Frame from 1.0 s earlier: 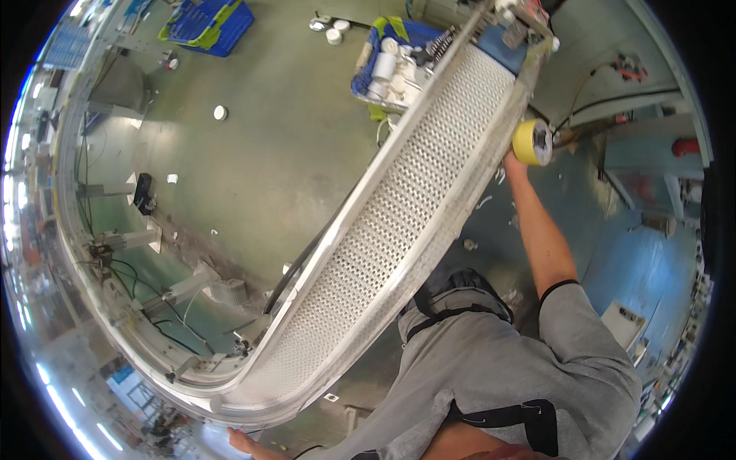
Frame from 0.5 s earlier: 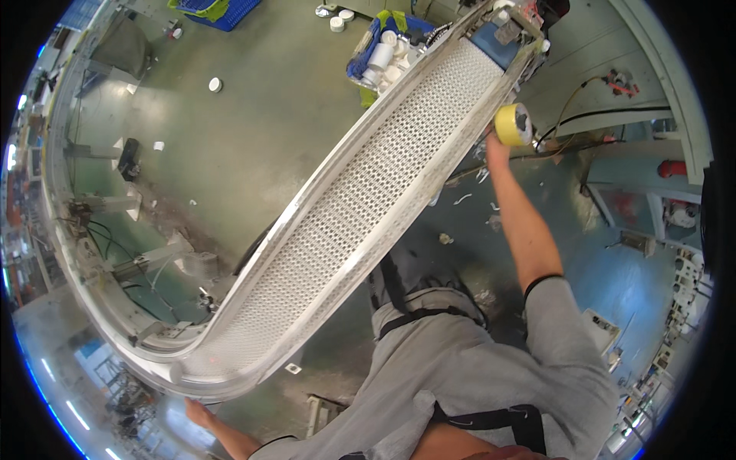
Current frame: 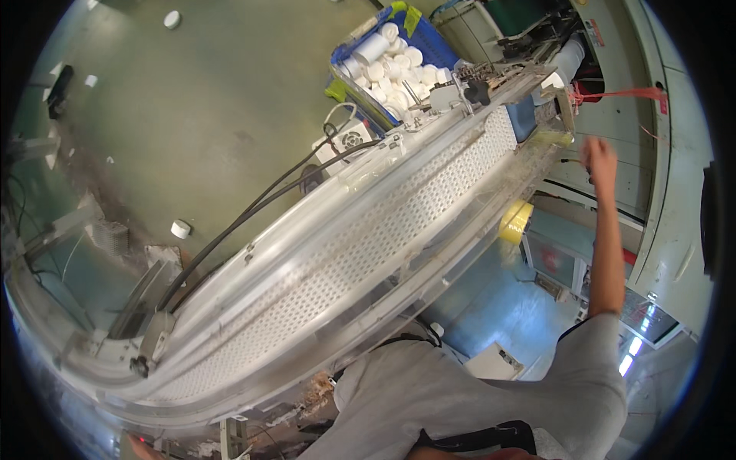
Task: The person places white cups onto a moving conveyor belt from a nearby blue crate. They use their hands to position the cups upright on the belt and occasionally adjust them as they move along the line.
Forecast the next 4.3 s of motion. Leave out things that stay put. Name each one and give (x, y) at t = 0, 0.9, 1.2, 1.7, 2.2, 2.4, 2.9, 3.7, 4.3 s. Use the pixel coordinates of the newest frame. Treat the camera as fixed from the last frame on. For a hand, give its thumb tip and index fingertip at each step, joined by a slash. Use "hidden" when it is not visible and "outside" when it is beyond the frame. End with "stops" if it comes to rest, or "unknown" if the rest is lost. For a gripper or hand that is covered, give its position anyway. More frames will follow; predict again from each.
yellow tape roll: (515, 222) (515, 222) (515, 222) (515, 222) (513, 224) (524, 224) (547, 232) stops
left hand: (124, 429)/(124, 426) (145, 440)/(142, 443) (147, 440)/(142, 443) (134, 433)/(128, 435) (112, 309)/(102, 296) (219, 254)/(225, 241) (269, 246)/(232, 240) (243, 234)/(219, 241) (258, 239)/(233, 240)
right hand: (589, 136)/(584, 144) (558, 82)/(558, 88) (557, 75)/(556, 72) (581, 120)/(583, 121) (517, 189)/(503, 189) (516, 201)/(502, 195) (516, 202)/(519, 199) (518, 203)/(522, 198) (516, 198)/(519, 193)

